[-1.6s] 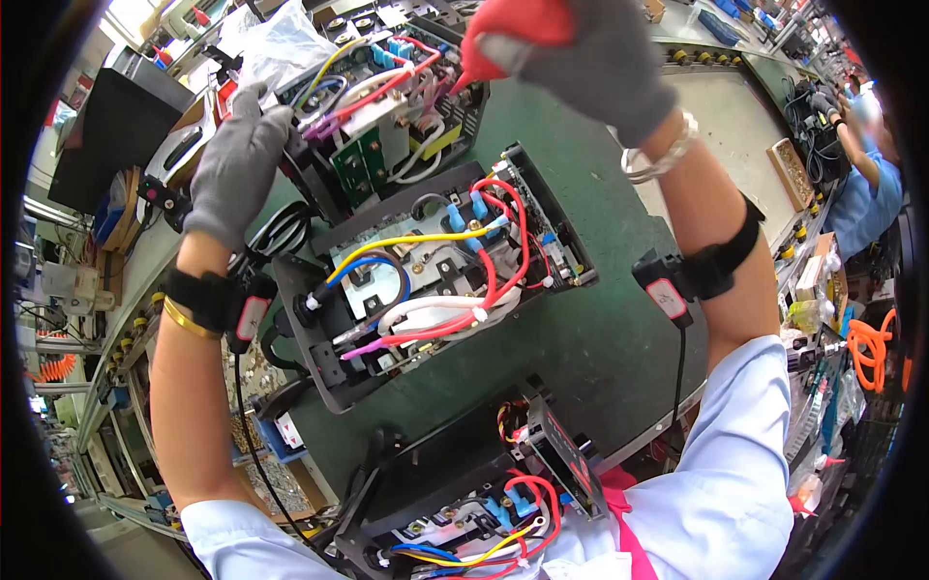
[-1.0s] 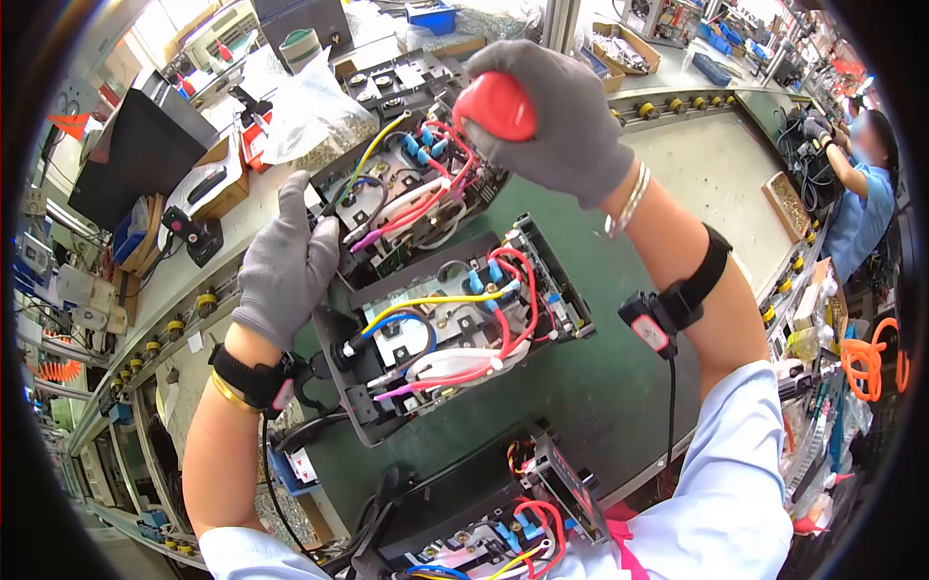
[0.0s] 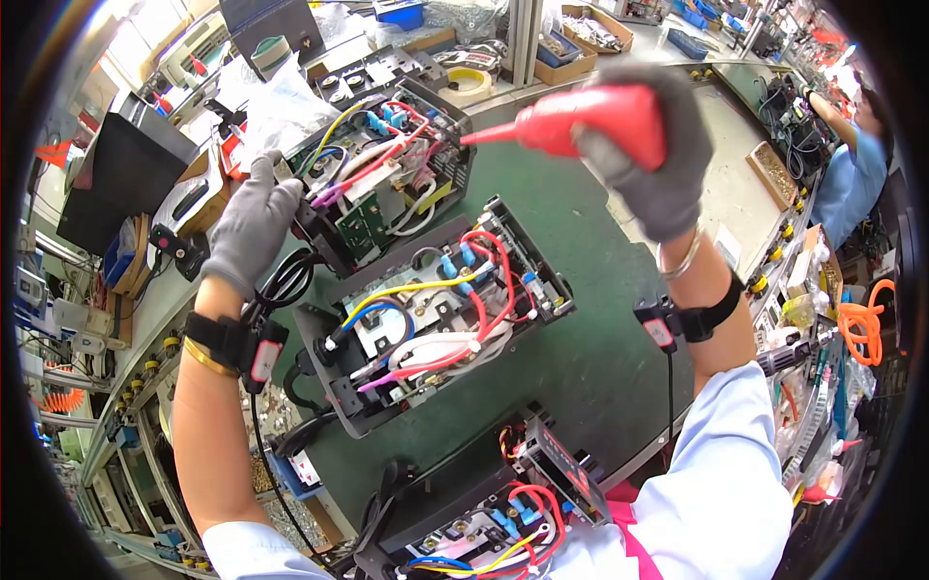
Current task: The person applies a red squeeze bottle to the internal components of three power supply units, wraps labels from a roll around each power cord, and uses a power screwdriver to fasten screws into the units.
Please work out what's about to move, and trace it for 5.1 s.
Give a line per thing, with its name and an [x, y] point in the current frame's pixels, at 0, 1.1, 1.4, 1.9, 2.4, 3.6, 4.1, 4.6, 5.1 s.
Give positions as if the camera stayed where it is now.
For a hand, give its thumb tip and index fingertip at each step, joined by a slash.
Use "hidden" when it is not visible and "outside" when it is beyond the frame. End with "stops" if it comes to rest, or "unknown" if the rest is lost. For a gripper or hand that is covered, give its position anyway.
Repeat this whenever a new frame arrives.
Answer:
red squeeze bottle: [588, 125] [700, 430] [632, 419] [596, 402] [616, 420] [535, 313] [652, 414] [701, 452] outside
open black power supply unit: [433, 316] [444, 340] [452, 347] [447, 339] [449, 340] [438, 351] [451, 346] [439, 352] [439, 352]
left hand: [288, 182]/[275, 157] [399, 438]/[315, 335] [417, 441]/[320, 334] [417, 442]/[318, 333] [416, 440]/[317, 335] [415, 439]/[315, 335] [413, 435]/[317, 335] [383, 448]/[290, 377] outside
right hand: [574, 133]/[610, 71] [673, 445]/[755, 438] [639, 421]/[649, 433] [604, 407]/[600, 416] [603, 424]/[627, 420] [523, 316]/[502, 269] [632, 407]/[681, 402] [675, 443]/[741, 431] outside

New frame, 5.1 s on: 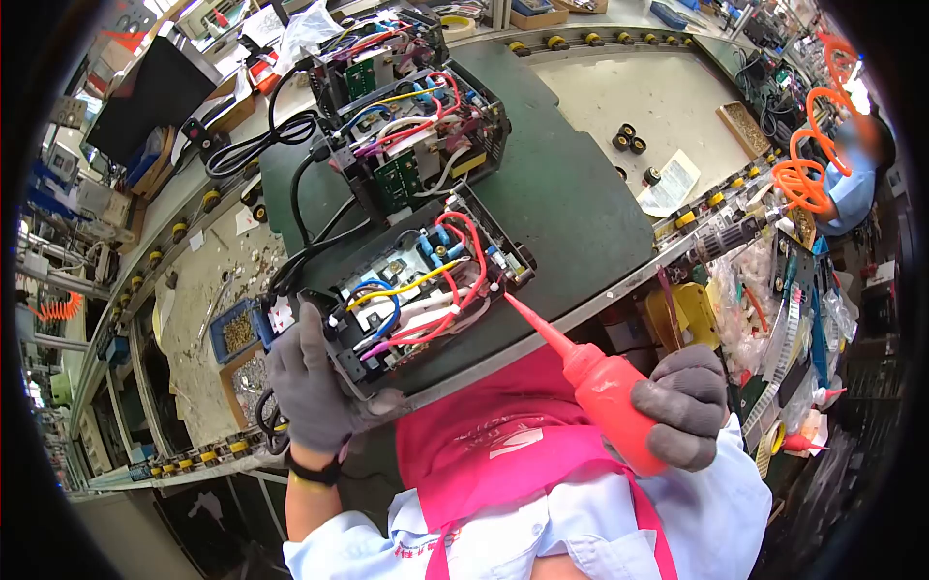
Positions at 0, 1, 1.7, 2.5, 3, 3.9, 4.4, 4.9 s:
red squeeze bottle: [613, 400] [520, 306] [521, 344] [557, 404] [408, 255] [394, 264] [654, 412] [552, 370]
open black power supply unit: [417, 293] [403, 276] [409, 288] [415, 290] [404, 298] [413, 303] [412, 295] [418, 292]
left hand: [403, 393]/[300, 296] [387, 350]/[288, 273] [391, 364]/[295, 292] [392, 369]/[298, 301] [395, 375]/[298, 300] [403, 376]/[299, 303] stops
right hand: [605, 418]/[644, 433] [543, 322]/[529, 309] [543, 364]/[520, 359] [566, 391]/[603, 388] [427, 251]/[390, 200] [408, 260]/[368, 215] [664, 375]/[743, 348] [554, 369]/[555, 364]

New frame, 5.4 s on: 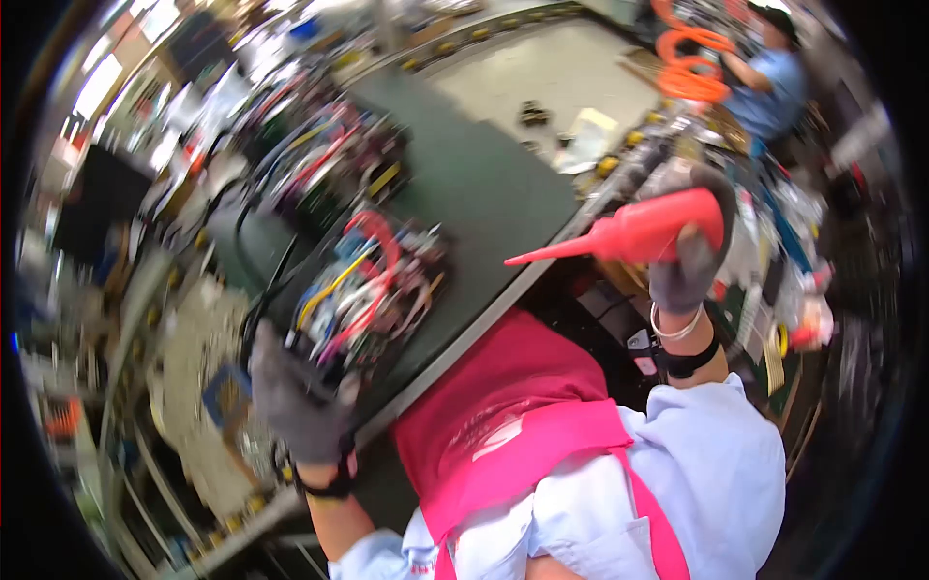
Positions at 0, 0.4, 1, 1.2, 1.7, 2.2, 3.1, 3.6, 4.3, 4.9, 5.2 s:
red squeeze bottle: [649, 232] [758, 283] [735, 292] stops
open black power supply unit: [283, 109] [283, 109] [283, 109] [283, 109] [283, 109] [283, 109] [283, 109] [283, 109] [279, 129] [250, 226] [260, 237]
open black power supply unit: [331, 167] [331, 167] [331, 167] [331, 167] [331, 167] [331, 167] [343, 177] [349, 181] stops
open black power supply unit: [366, 297] [365, 297] [360, 297] [360, 298] [382, 288] [377, 296] [463, 177] stops
left hand: [362, 372]/[266, 331] [374, 376]/[270, 325] [374, 378]/[275, 330] [373, 380]/[273, 331] [413, 377]/[287, 330] [293, 364]/[275, 318] [369, 257]/[372, 282] [217, 188]/[205, 184] [233, 194]/[237, 218] [268, 335]/[282, 332] [313, 326]/[274, 300]
right hand: [684, 224]/[690, 172] [786, 264]/[771, 274] [739, 278]/[750, 279] [744, 281]/[755, 281] [504, 339]/[494, 314] [408, 409]/[406, 388] [526, 231]/[531, 214] [524, 239]/[533, 202] [485, 271]/[470, 263] [530, 249]/[535, 223] [457, 273]/[522, 200]

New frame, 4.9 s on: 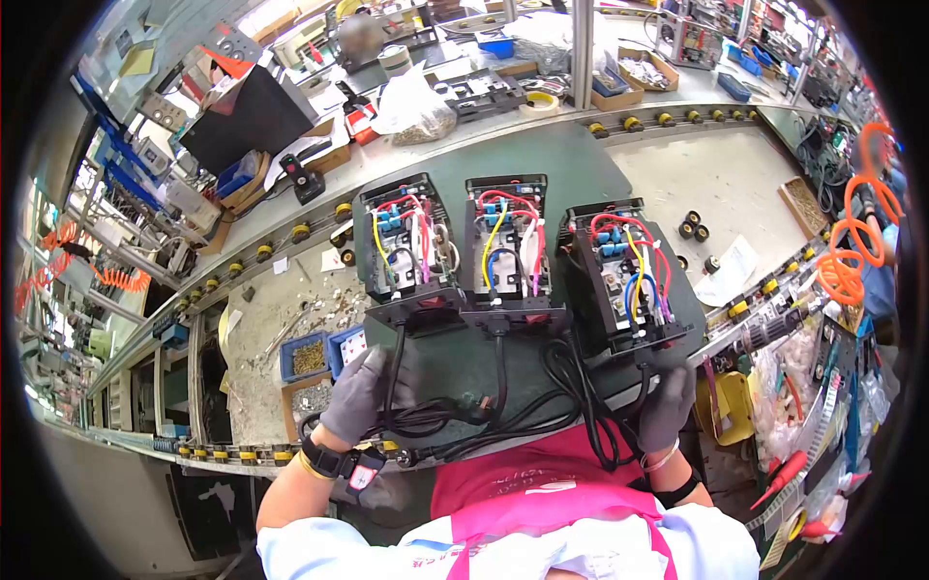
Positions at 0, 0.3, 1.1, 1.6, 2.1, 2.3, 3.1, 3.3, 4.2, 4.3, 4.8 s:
open black power supply unit: [408, 246] [409, 249] [432, 254] stops
open black power supply unit: [621, 278] [625, 282] [604, 203] [611, 206] stops
white barcode label strip: [824, 413] [824, 413] [824, 413] [824, 413] [824, 413] [824, 413] [824, 413] [824, 413] hidden [737, 487] [374, 474]
left hand: [388, 355]/[401, 354] [427, 353]/[399, 311] [480, 345]/[446, 311] [498, 397]/[466, 351] [553, 413]/[558, 376] [551, 415]/[550, 374] [557, 412]/[547, 375] [560, 411]/[547, 375] [614, 478]/[609, 420] [617, 555]/[650, 464] [250, 462]/[289, 409]
right hand: [646, 377]/[661, 354] [578, 376]/[661, 336] [582, 280]/[648, 234] [629, 333]/[607, 328] [707, 325]/[702, 311] [639, 349]/[641, 337] [838, 422]/[840, 411] [837, 427]/[838, 424] [854, 464]/[859, 449] [728, 512]/[727, 490] [398, 443]/[377, 455]

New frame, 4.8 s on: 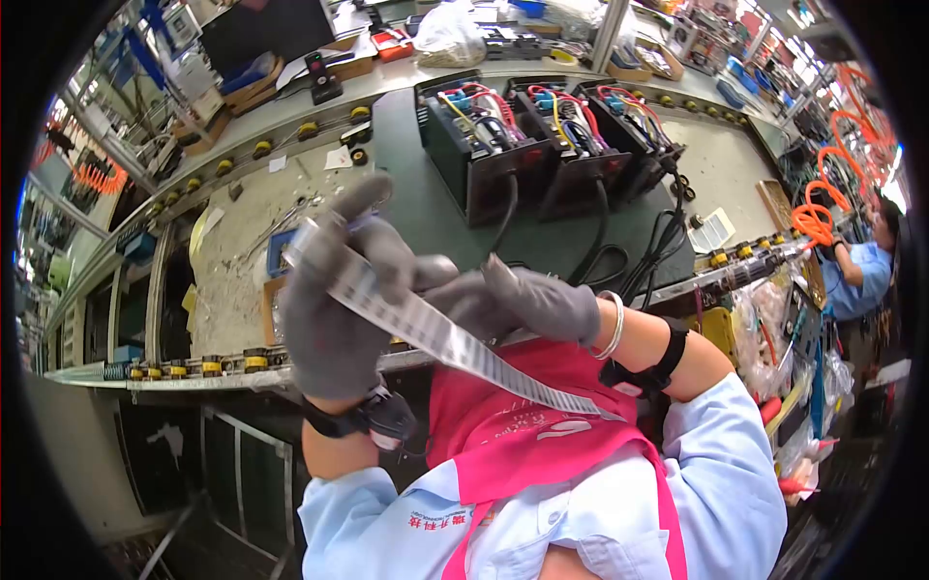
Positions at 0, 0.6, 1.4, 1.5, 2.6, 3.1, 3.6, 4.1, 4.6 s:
white barcode label strip: [421, 326] [452, 285] [394, 210] [433, 217] [437, 219] [453, 237] [468, 230] [433, 226] [429, 224]
left hand: [320, 227]/[388, 177] [323, 226]/[299, 183] [324, 183]/[315, 146] [376, 220]/[348, 165] [464, 240]/[436, 206] [487, 269]/[467, 236] [493, 264]/[471, 221] [443, 241]/[419, 204] [444, 238]/[419, 207]
right hand: [486, 256]/[430, 299] [528, 303]/[511, 309] [416, 207]/[413, 215] [427, 130]/[429, 144] [461, 214]/[455, 184] [475, 212]/[468, 193] [473, 201]/[469, 184] [459, 194]/[446, 161] [455, 225]/[448, 194]

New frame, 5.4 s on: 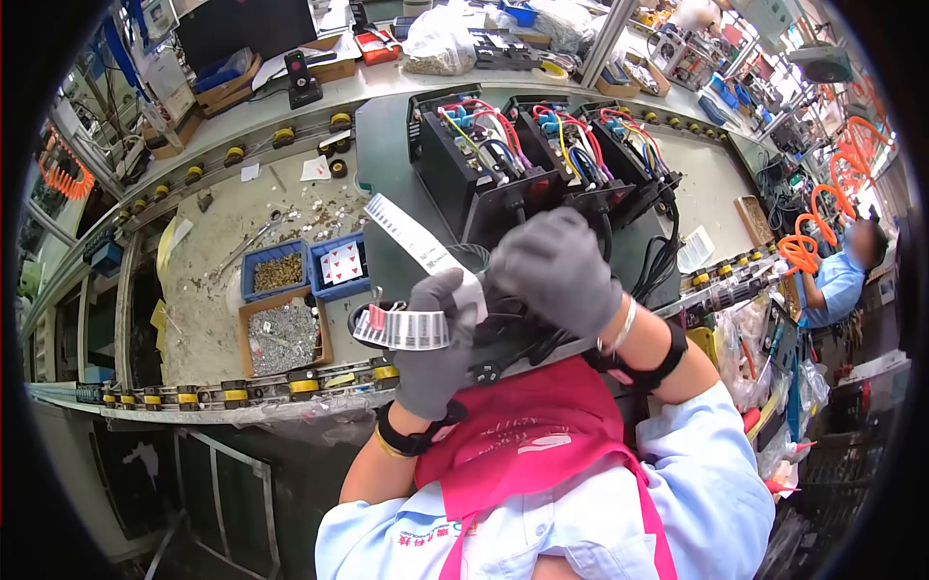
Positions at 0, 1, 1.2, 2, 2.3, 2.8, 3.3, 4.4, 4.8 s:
white barcode label strip: [433, 283] [431, 289] [433, 290] [433, 291] [450, 281] [457, 279] [463, 278] stops
left hand: [469, 309]/[453, 277] [467, 311]/[452, 278] [467, 312]/[452, 278] [465, 317]/[445, 271] [480, 313]/[461, 262] [491, 303]/[484, 278] [501, 305]/[485, 274] [489, 307]/[477, 274] [491, 305]/[477, 274]
right hand: [509, 278]/[510, 270] [498, 217]/[503, 212] [498, 217]/[504, 213] [503, 211]/[512, 205] [518, 271]/[508, 244] [514, 291]/[514, 276] [590, 223]/[595, 216] stops

